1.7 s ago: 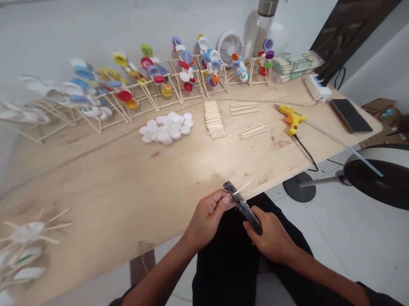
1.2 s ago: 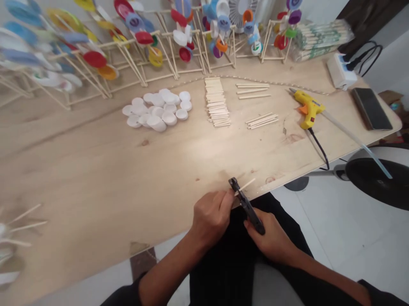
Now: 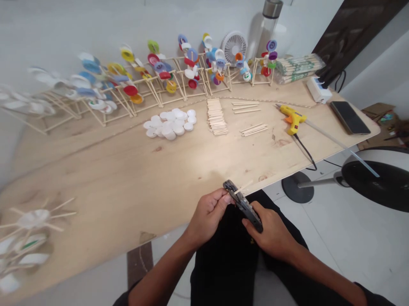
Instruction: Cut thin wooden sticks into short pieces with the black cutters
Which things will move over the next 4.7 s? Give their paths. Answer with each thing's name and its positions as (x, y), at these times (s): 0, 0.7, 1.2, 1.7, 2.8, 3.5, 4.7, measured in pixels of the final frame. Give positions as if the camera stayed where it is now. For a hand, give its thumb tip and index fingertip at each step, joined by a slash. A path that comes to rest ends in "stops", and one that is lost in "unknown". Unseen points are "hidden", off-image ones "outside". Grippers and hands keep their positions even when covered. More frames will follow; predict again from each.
thin wooden stick: (240, 189) (237, 184) (236, 182) (236, 181) (239, 186) (238, 182) (235, 181)
left hand: (231, 196)/(235, 205) (226, 193)/(227, 195) (225, 190)/(227, 192) (224, 190)/(227, 186) (228, 195)/(230, 203) (228, 195)/(231, 192) (221, 193)/(226, 187)
right hand: (247, 222)/(251, 222) (241, 219)/(246, 224) (241, 218)/(245, 220) (239, 215)/(243, 219) (243, 218)/(248, 219) (242, 217)/(249, 221) (239, 214)/(243, 219)

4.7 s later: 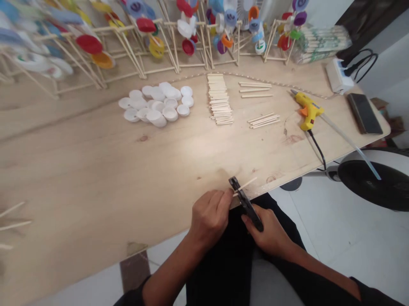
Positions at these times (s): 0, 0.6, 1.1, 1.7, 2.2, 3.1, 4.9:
black cutters: (247, 204) (247, 207) (247, 206) (246, 206) (247, 208) (246, 207) (260, 214)
thin wooden stick: (245, 186) (245, 191) (243, 189) (244, 186) (246, 190) (242, 190) (222, 146)
left hand: (228, 200)/(234, 193) (233, 203)/(237, 205) (234, 199)/(235, 205) (228, 197)/(232, 190) (233, 204)/(237, 200) (231, 203)/(233, 200) (221, 150)/(219, 150)
right hand: (244, 219)/(250, 225) (245, 223)/(253, 226) (244, 224)/(251, 229) (241, 220)/(247, 226) (245, 224)/(254, 228) (244, 226)/(251, 232) (256, 235)/(258, 236)

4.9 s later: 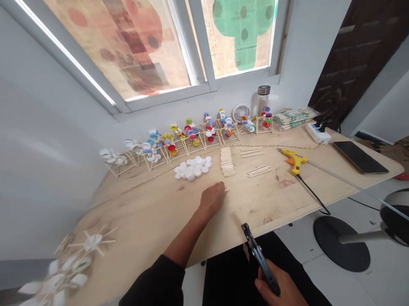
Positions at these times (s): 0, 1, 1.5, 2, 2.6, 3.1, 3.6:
black cutters: (259, 257) hidden hidden (270, 277) (278, 283) (280, 287) (282, 291)
thin wooden stick: (225, 190) (229, 173) hidden hidden hidden hidden hidden
left hand: (223, 192)/(223, 193) (230, 172)/(228, 174) (224, 191)/(224, 194) (225, 195)/(227, 191) (211, 189)/(213, 184) (214, 188)/(215, 192) (225, 195)/(224, 195)

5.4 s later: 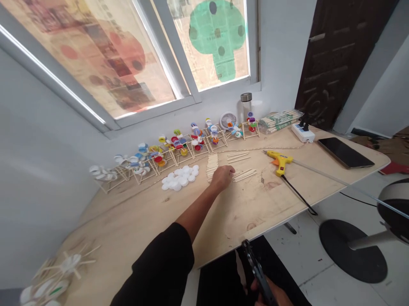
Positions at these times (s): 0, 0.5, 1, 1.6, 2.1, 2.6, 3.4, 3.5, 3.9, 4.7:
black cutters: hidden hidden hidden (248, 202) (249, 204) (250, 202) (242, 259) (240, 257) (236, 255) (233, 254)
short wooden stick: hidden hidden hidden (229, 238) (228, 240) (229, 236) (210, 236) (210, 238) (214, 240) (209, 241)
thin wooden stick: (245, 178) (245, 178) (230, 191) (234, 229) (234, 231) (233, 229) (218, 228) (220, 230) (223, 234) (218, 235)
left hand: (230, 175)/(235, 174) (237, 176)/(235, 172) (229, 196)/(229, 198) (228, 250)/(227, 249) (227, 246)/(227, 246) (228, 245)/(227, 247) (203, 245)/(204, 252) (203, 246)/(205, 255) (204, 246)/(205, 254) (202, 246)/(201, 255)

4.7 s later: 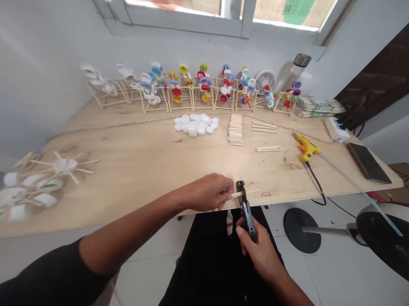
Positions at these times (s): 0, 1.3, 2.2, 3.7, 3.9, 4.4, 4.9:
short wooden stick: (235, 195) (210, 181) hidden hidden hidden hidden hidden
left hand: (229, 197)/(228, 204) (224, 185)/(217, 191) (234, 201)/(237, 202) (234, 199)/(239, 201) (232, 198)/(240, 198) (231, 201)/(236, 200) (233, 201)/(237, 202)

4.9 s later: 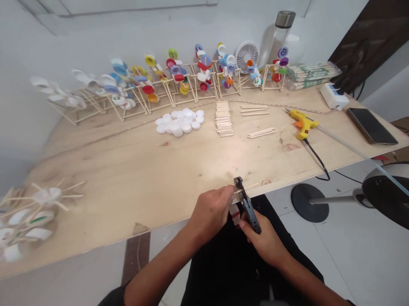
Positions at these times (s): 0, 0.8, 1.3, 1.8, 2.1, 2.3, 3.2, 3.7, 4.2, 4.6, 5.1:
black cutters: (247, 206) (247, 205) (247, 205) (246, 205) (246, 204) (246, 204) (250, 213) (253, 212) (251, 214) (252, 213) (253, 211)
thin wooden stick: (242, 190) (244, 189) (245, 186) (247, 188) (246, 188) (246, 188) (250, 197) (247, 197) stops
left hand: (231, 197)/(236, 197) (228, 198)/(234, 200) (229, 195)/(234, 194) (231, 197)/(235, 192) (232, 196)/(235, 192) (229, 197)/(234, 191) (233, 207)/(236, 207) (236, 210)/(237, 204) (231, 207)/(236, 206) (230, 202)/(233, 202) (234, 205)/(237, 206)
right hand: (241, 222)/(241, 225) (240, 221)/(242, 228) (240, 218)/(241, 226) (240, 218)/(240, 226) (241, 222)/(243, 228) (242, 224)/(242, 226) (248, 228)/(249, 227) (245, 233)/(246, 234) (243, 236)/(245, 241) (245, 235)/(247, 241) (244, 231)/(245, 235)

